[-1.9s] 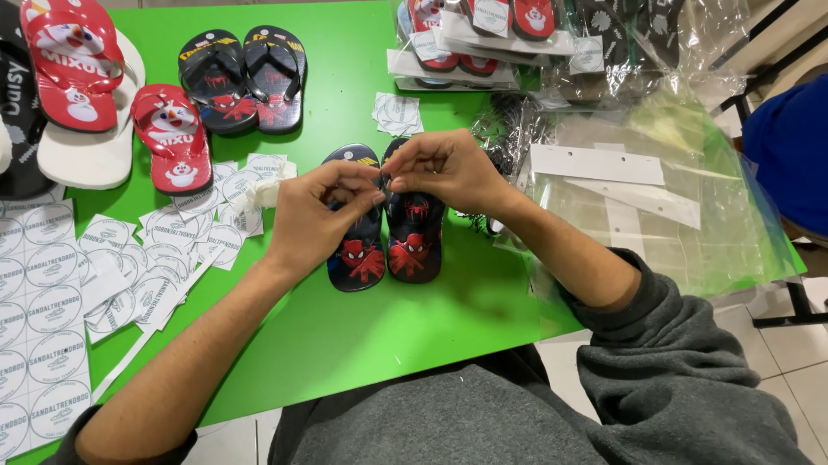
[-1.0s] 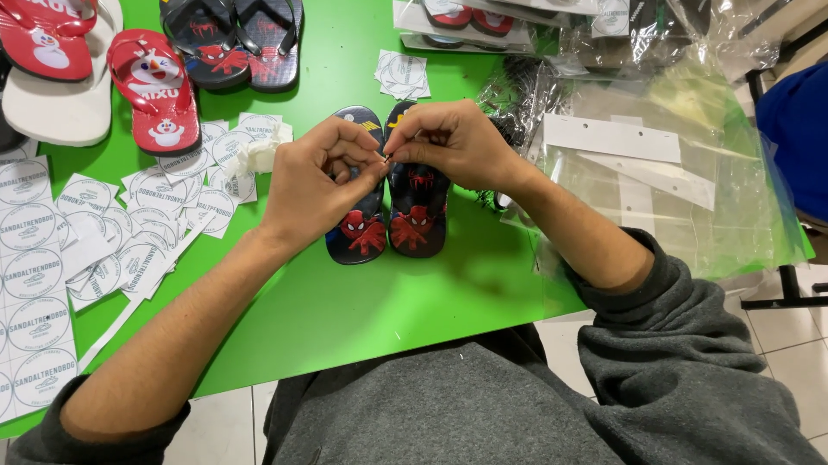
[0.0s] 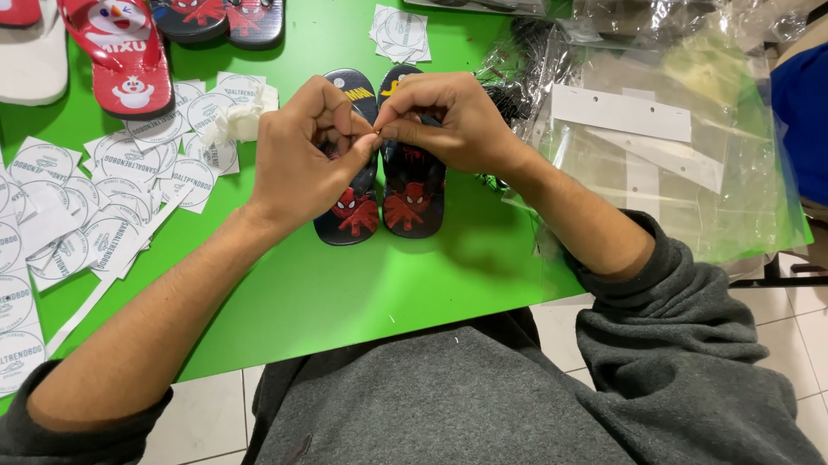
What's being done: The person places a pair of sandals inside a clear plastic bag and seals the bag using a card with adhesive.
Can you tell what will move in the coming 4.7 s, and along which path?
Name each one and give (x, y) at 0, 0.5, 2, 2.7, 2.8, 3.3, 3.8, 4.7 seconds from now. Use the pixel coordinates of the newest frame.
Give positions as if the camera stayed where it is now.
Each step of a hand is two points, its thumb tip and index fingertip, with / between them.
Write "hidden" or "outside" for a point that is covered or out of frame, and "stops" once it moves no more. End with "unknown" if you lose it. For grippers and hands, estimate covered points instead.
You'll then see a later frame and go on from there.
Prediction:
clear plastic bag with white header card: (621, 178) (621, 178) (621, 178) (582, 164) (541, 137) (456, 7) (390, 34) (372, 45)
left hand: (374, 139)/(340, 131) (380, 139)/(325, 128) (353, 167)/(360, 158) (351, 158)/(360, 156) (353, 157)/(360, 154) (273, 111)/(226, 57) (375, 125)/(345, 100) (319, 94)/(297, 85)
right hand: (377, 127)/(380, 129) (378, 128)/(380, 127) (583, 124)/(580, 80) (619, 81)/(612, 76) (621, 52)/(620, 43) outside (491, 53)/outside (449, 75)/(446, 46)

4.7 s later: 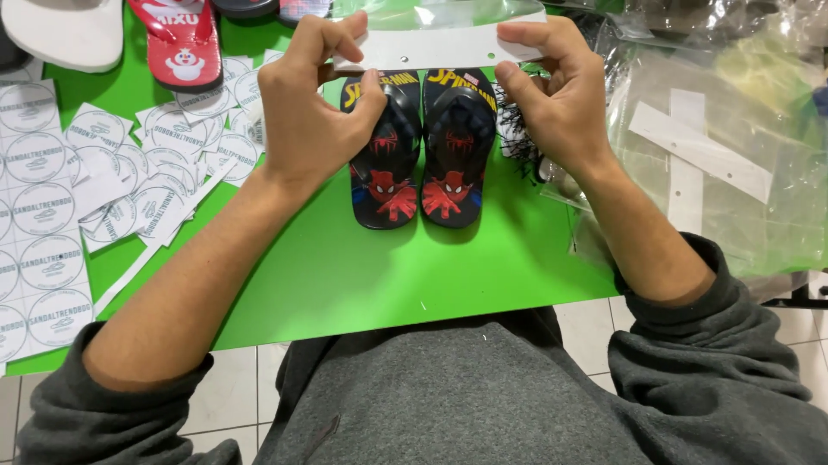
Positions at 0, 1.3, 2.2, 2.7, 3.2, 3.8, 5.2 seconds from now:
pair of black Spider-Man sandals: (418, 146) (418, 146) (426, 156) (430, 168) (455, 252) (455, 179) (452, 139)
left hand: (373, 74)/(355, 63) (365, 57)/(391, 34) (356, 81)/(395, 27) (360, 84)/(396, 27) (347, 74)/(391, 25) (372, 76)/(403, 52) (388, 126)/(430, 83)
right hand: (501, 63)/(501, 32) (475, 92)/(500, 57) (421, 168)/(455, 167) (431, 149)/(459, 157) (470, 228)/(496, 231) (488, 166)/(506, 181) (457, 127)/(475, 143)

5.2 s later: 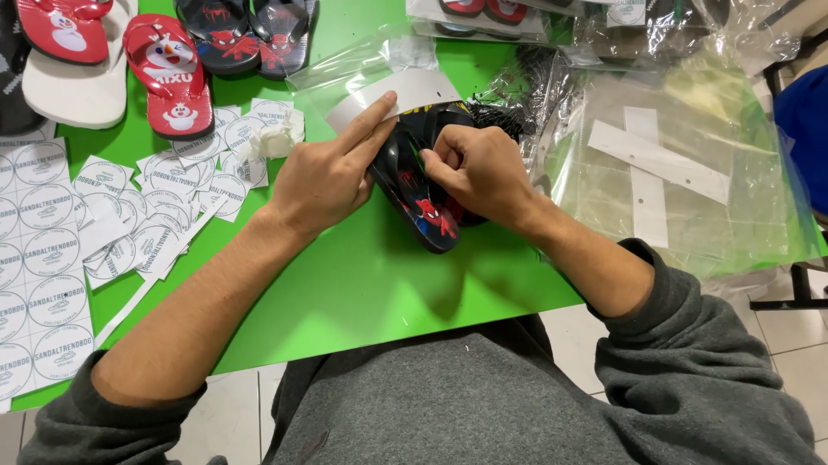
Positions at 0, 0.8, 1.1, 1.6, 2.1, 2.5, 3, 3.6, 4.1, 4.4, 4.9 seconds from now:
pair of black Spider-Man sandals: (424, 165) (407, 154) (387, 155) (383, 157) (382, 155) (382, 151) (379, 145) stops
clear plastic bag with white header card: (375, 78) (375, 56) (371, 56) (371, 56) (369, 58) (370, 58) (376, 54) (377, 54) (383, 53) stops
left hand: (359, 157)/(393, 118) (381, 151)/(386, 98) (339, 134)/(367, 93) (328, 133)/(360, 98) (329, 137)/(357, 101) (339, 130)/(356, 100) (342, 129)/(345, 113) (337, 134)/(326, 80) (333, 126)/(331, 85) (330, 124)/(331, 91) (350, 190)/(342, 95)
right hand: (424, 154)/(442, 167) (416, 158)/(419, 153) (423, 183)/(403, 152) (453, 163)/(433, 87) (448, 167)/(434, 87) (449, 166)/(435, 96) (439, 164)/(448, 107) (440, 163)/(439, 91) (438, 162)/(442, 90) (436, 160)/(448, 105) (432, 179)/(445, 119)

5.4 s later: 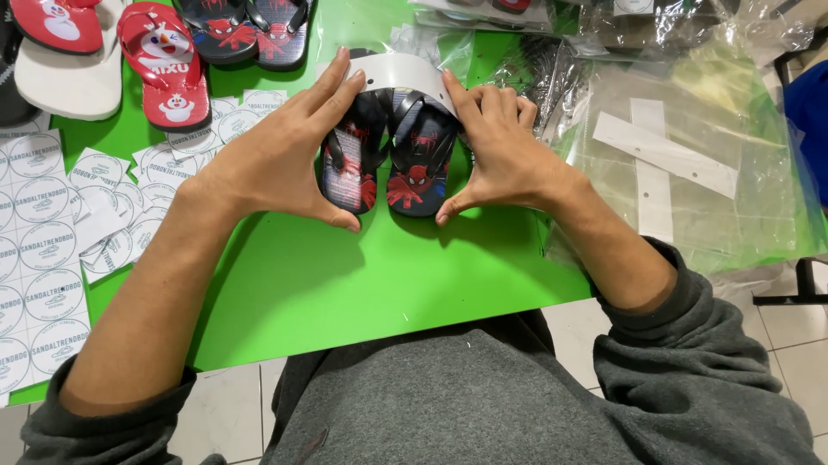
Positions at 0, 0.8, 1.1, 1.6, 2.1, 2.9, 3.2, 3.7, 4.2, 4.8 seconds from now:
pair of black Spider-Man sandals: (386, 133) (391, 124) (388, 106) (390, 90) (392, 91) (394, 90) (393, 93) (401, 113) (400, 120) (400, 105)
clear plastic bag with white header card: (391, 39) (391, 42) (389, 48) (388, 68) (392, 72) (396, 75) (397, 77) (404, 91) (400, 105) (400, 104)
left hand: (356, 235)/(361, 72) (362, 219)/(363, 81) (365, 191)/(351, 88) (368, 150)/(347, 106) (376, 158)/(350, 101) (360, 141)/(341, 102) (370, 152)/(355, 86) (389, 187)/(383, 121) (388, 197)/(375, 159) (362, 191)/(377, 123)
right hand: (434, 227)/(445, 72) (424, 212)/(444, 74) (424, 185)/(443, 89) (423, 160)/(453, 113) (426, 163)/(442, 84) (422, 175)/(443, 86) (424, 173)/(445, 88) (429, 197)/(449, 114) (444, 202)/(442, 123) (436, 180)/(442, 130)

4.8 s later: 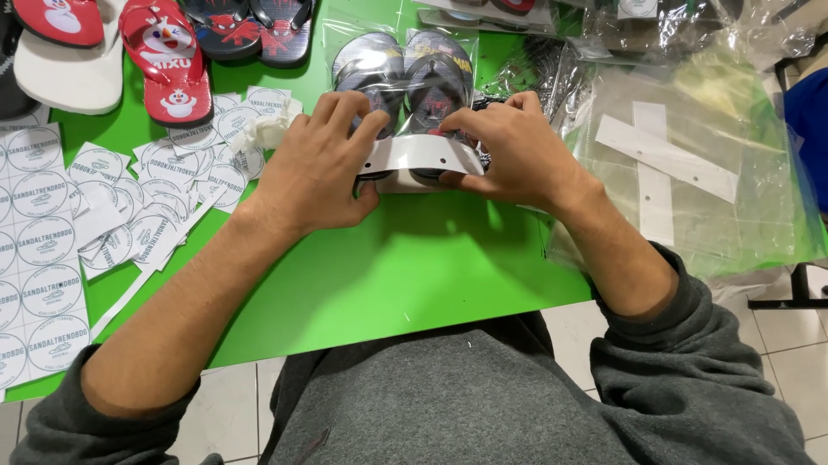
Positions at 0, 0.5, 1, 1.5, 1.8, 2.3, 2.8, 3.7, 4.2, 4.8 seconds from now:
pair of black Spider-Man sandals: (404, 105) (400, 102) (395, 95) (392, 91) stops
white paper logo label: hidden hidden hidden hidden hidden hidden hidden (238, 113) (248, 70) (376, 130)
left hand: (364, 190)/(380, 123) (381, 181)/(379, 95) (374, 178)/(364, 99) (373, 174)/(369, 145) (371, 178)/(364, 164) (388, 189)/(353, 146) (214, 108)/(234, 90) (265, 130)/(233, 111) (234, 81)/(223, 76) (378, 140)/(358, 134)
right hand: (438, 181)/(445, 130) (441, 183)/(454, 135) (485, 159)/(473, 147) (444, 171)/(475, 159) (448, 174)/(475, 170) (460, 173)/(477, 166) (440, 187)/(465, 161) (438, 181)/(463, 161) (438, 181)/(465, 161) (415, 189)/(432, 126)

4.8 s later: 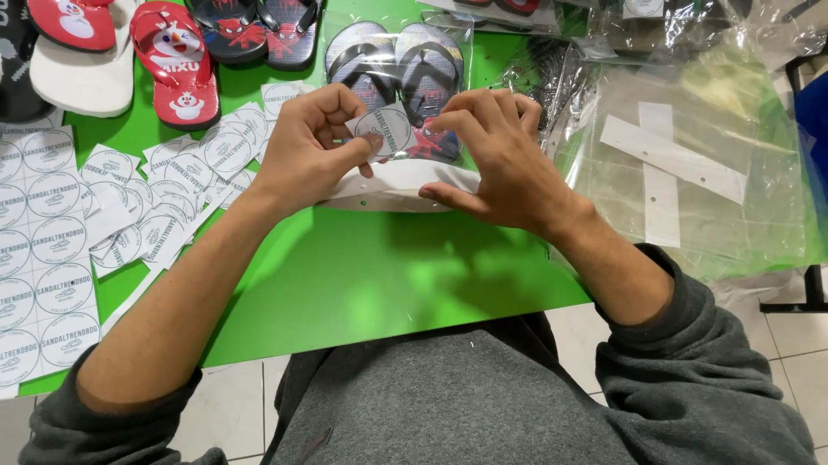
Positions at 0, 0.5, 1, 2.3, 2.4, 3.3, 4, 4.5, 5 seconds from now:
clear plastic bag with white header card: (395, 106) (395, 106) (398, 107) (409, 111) (409, 111) (411, 116) (413, 116) (411, 117) (406, 123)
white paper logo label: (380, 132) (407, 144) (418, 214) hidden hidden (396, 139) stops
left hand: (382, 141)/(362, 135) (408, 166)/(390, 162) (376, 182)/(368, 168) (422, 191)/(405, 188) (425, 192)/(404, 192) (375, 141)/(349, 149) (326, 120)/(309, 129) (331, 142)/(316, 156) (341, 143)/(339, 169)
right hand: (419, 190)/(435, 127) (430, 192)/(416, 158) (424, 232)/(426, 226) (394, 207)/(398, 175) (408, 206)/(386, 160) (399, 244)/(429, 241) (393, 226)/(410, 209) (402, 262)/(416, 235) (460, 135)/(468, 153)

